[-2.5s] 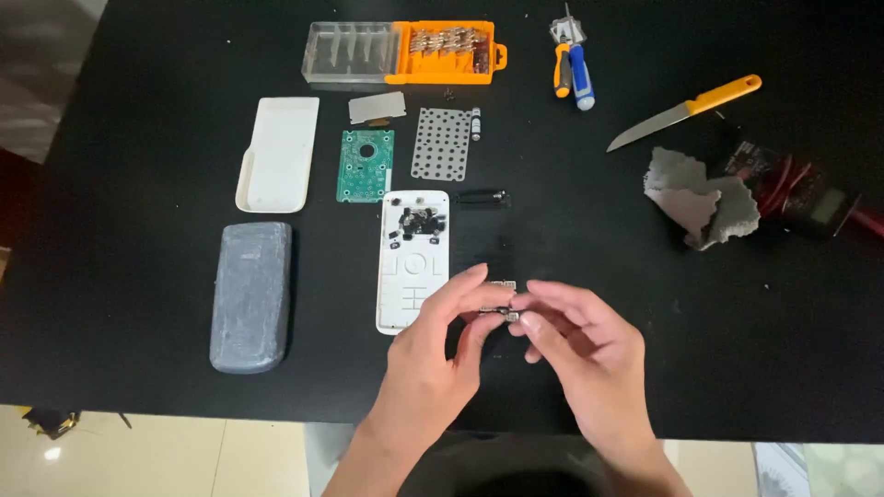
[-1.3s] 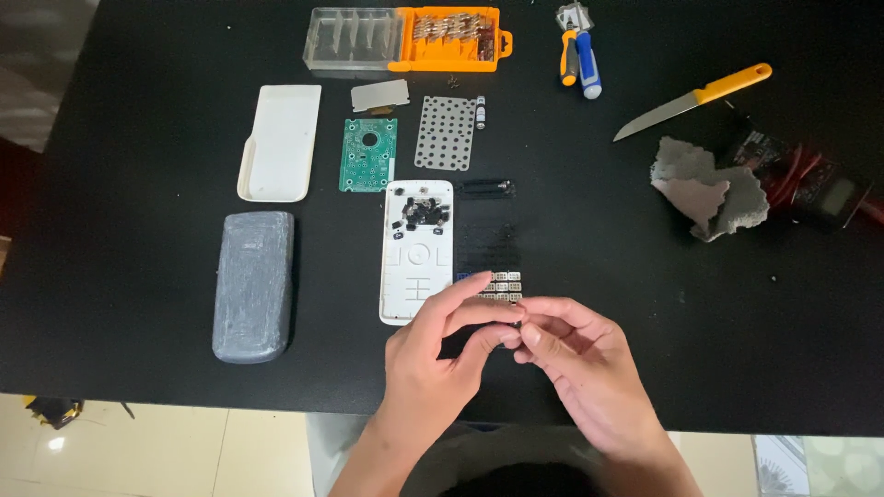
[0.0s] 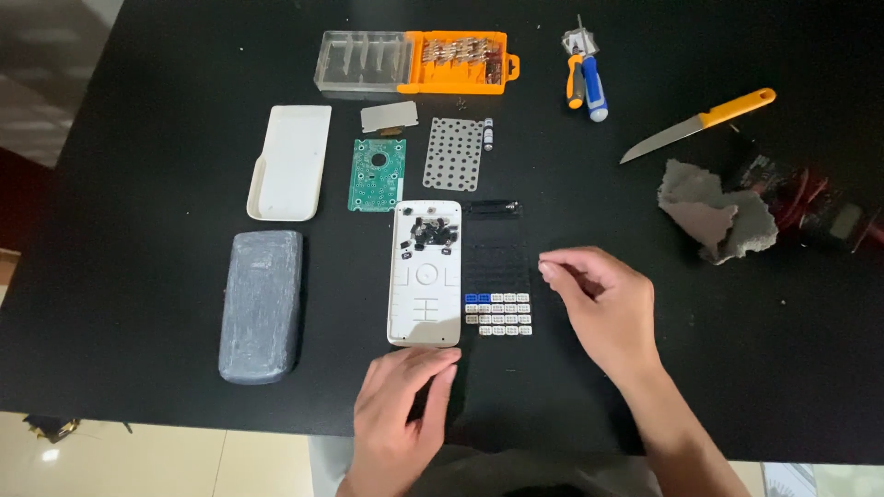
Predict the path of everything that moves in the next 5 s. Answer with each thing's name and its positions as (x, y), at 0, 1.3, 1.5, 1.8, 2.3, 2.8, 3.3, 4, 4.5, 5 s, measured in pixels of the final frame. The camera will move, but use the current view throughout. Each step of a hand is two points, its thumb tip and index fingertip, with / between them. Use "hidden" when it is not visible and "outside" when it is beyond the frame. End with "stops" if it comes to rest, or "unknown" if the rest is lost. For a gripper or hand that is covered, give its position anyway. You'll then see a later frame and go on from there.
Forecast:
small black calculator key: (539, 262) (529, 247) (524, 248) (523, 251) (518, 259) (521, 261) (544, 303) (553, 364) (552, 372) (534, 362)
left hand: (450, 371)/(456, 358) (451, 368)/(457, 358) (452, 366)/(458, 361) (452, 371)/(458, 361) (451, 370)/(460, 365) (486, 368)/(487, 343) (517, 346)/(512, 329) (536, 366)/(543, 367) (538, 364)/(542, 372) (521, 355)/(525, 359)
right hand: (548, 267)/(539, 260) (534, 255)/(531, 242) (526, 258)/(528, 246) (522, 261)/(525, 247) (521, 268)/(518, 259) (527, 266)/(523, 266) (552, 315)/(537, 296) (562, 372)/(557, 369) (552, 378)/(555, 376) (531, 376)/(533, 357)

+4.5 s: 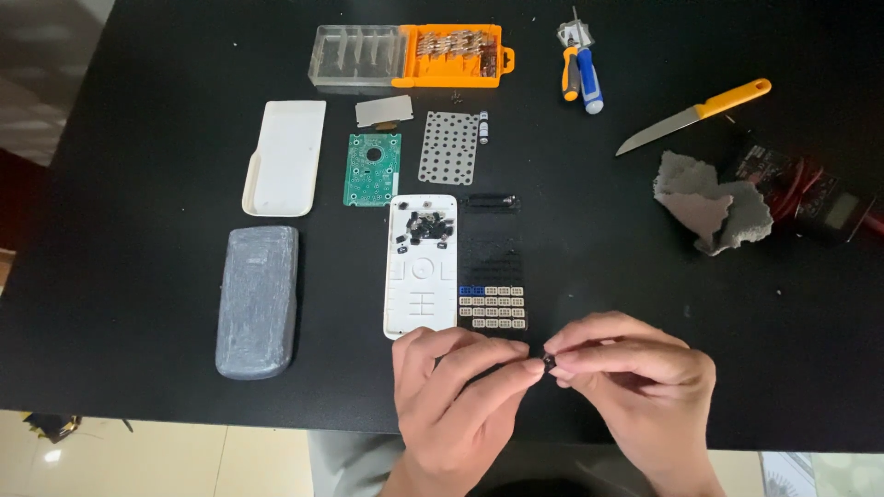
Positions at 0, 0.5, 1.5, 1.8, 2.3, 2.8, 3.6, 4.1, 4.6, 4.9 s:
small black calculator key: (548, 363) (531, 353) (472, 261) (465, 256) hidden hidden hidden hidden hidden hidden
left hand: (534, 355)/(538, 362) (517, 346)/(521, 350) (493, 365)/(502, 348) (493, 362)/(500, 353) (490, 367)/(502, 355) (490, 366)/(502, 359) (438, 251)/(436, 227) (425, 249)/(427, 242) (422, 250)/(417, 218) (419, 250)/(407, 212)
right hand: (548, 369)/(551, 366) (528, 368)/(529, 349) (479, 266)/(474, 254) (474, 261)/(467, 247) (475, 256)/(472, 244) (476, 251)/(487, 248) (564, 268)/(568, 273) (562, 268)/(567, 274) (567, 273)/(573, 269) (567, 271)/(573, 270)

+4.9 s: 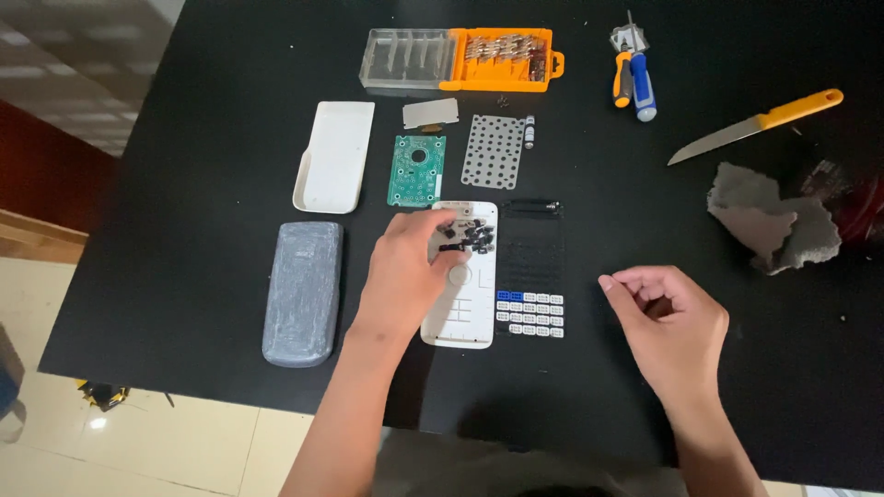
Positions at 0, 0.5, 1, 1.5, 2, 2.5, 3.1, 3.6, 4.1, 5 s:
small black calculator key: hidden hidden hidden (446, 211) (542, 327) (542, 335) (550, 330) (482, 281) (463, 261) (463, 261)
small black calculator key: (445, 209) (445, 209) (445, 209) (445, 209) (445, 209) (445, 209) (445, 209) hidden hidden (530, 301)
left hand: (460, 252)/(450, 214) (448, 250)/(446, 208) (434, 229)/(445, 206) (440, 228)/(444, 207) (532, 331)/(510, 286) (531, 338)/(513, 295) (528, 336)/(530, 312) (432, 216)/(453, 214) (441, 208)/(445, 211) (522, 313)/(502, 293)
right hand: (612, 282)/(618, 280) (606, 281)/(612, 284) (607, 281)/(613, 283) (606, 282)/(610, 287) (548, 338)/(538, 311) (544, 348)/(545, 329) (557, 339)/(553, 327) (485, 290)/(482, 279) (480, 279)/(478, 281) (540, 328)/(544, 292)

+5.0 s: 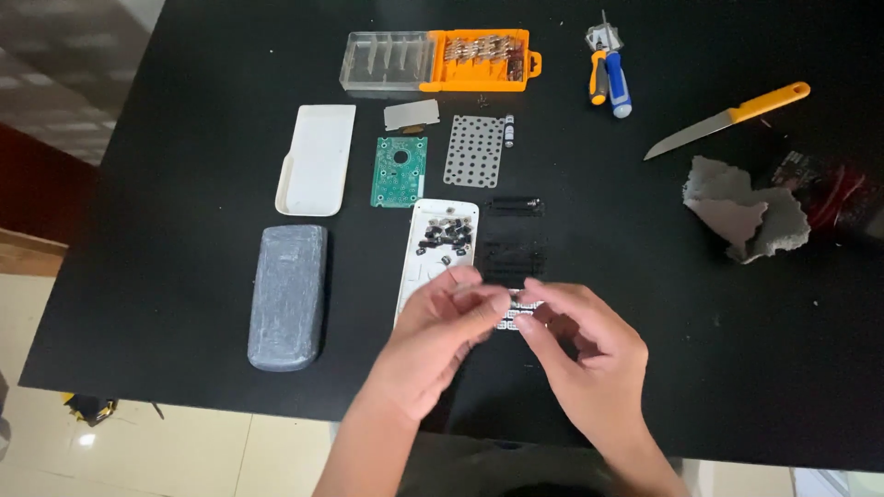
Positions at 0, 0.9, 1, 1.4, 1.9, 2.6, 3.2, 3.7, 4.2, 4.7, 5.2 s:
small black calculator key: (512, 295) (533, 318) (544, 312) (581, 297) (572, 294) (565, 296) (440, 272) (456, 280) stops
small silver calculator key: hidden hidden hidden hidden hidden hidden hidden hidden (539, 315) (528, 252) (521, 250)
left hand: (504, 308)/(485, 289) (436, 300)/(431, 294) (425, 297)/(427, 285) (496, 323)/(496, 323) (460, 243)/(468, 211) (434, 261)/(451, 243) (420, 235)/(438, 234) (438, 225)/(453, 214) (536, 318)/(520, 303) (427, 287)/(428, 278) (413, 298)/(407, 291)
right hand: (521, 321)/(525, 285) (535, 328)/(529, 309) (544, 323)/(544, 302) (576, 311)/(588, 293) (568, 309)/(573, 293) (564, 309)/(569, 292) (449, 275)/(440, 274) (517, 269)/(509, 258) (539, 327)/(533, 308) (534, 258)/(527, 244) (525, 259)/(521, 239)

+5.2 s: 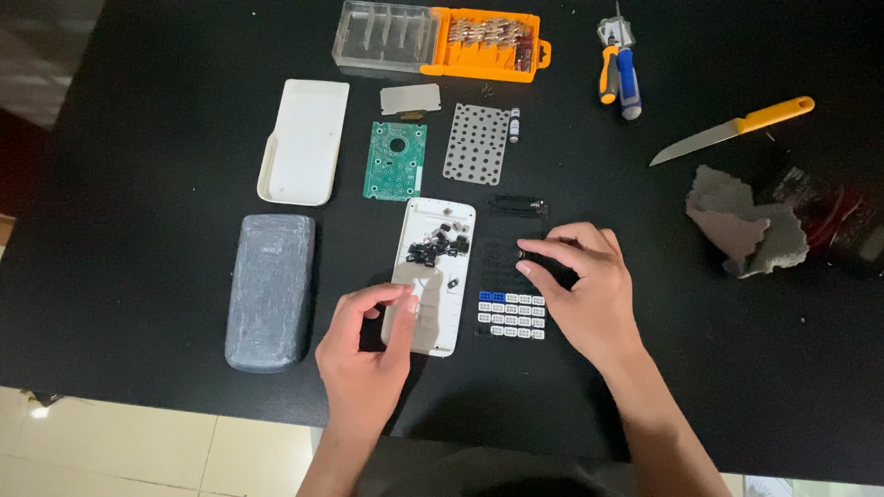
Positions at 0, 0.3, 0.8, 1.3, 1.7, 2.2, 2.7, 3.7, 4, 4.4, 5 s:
left hand: (409, 303)/(402, 295) (408, 303)/(399, 292) (403, 302)/(397, 292) (399, 303)/(395, 293) (400, 302)/(397, 292) (407, 289)/(404, 280) (447, 231)/(454, 227) (442, 222)/(438, 221) (466, 221)/(463, 224) (480, 229)/(474, 233) (482, 229)/(474, 233)
right hand: (524, 263)/(522, 242) (533, 259)/(527, 242) (522, 255)/(520, 246) (525, 246)/(530, 247) (519, 250)/(522, 250) (525, 249)/(532, 244) (529, 246)/(543, 233) (518, 257)/(538, 238) stops

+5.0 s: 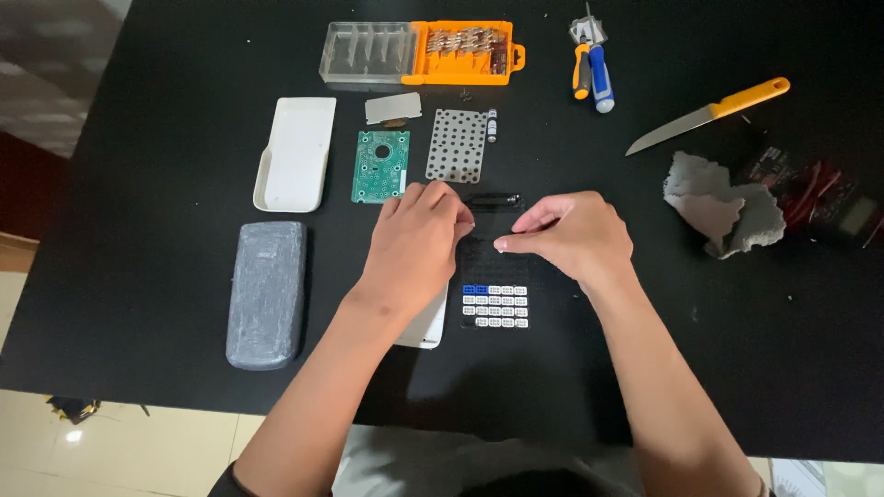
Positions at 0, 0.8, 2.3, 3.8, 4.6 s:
small silver calculator key: (500, 248) (501, 247) (482, 248) (475, 246) (475, 246)
small silver calculator key: hidden hidden (368, 311) (479, 315) (478, 317)
left hand: (464, 225)/(457, 230) (458, 226)/(457, 231) (360, 321)/(363, 312) (472, 319)/(490, 319) (475, 325)/(487, 321)
right hand: (501, 244)/(518, 232) (514, 233)/(517, 225) (491, 247)/(480, 244) (478, 323)/(469, 307) (488, 327)/(475, 311)

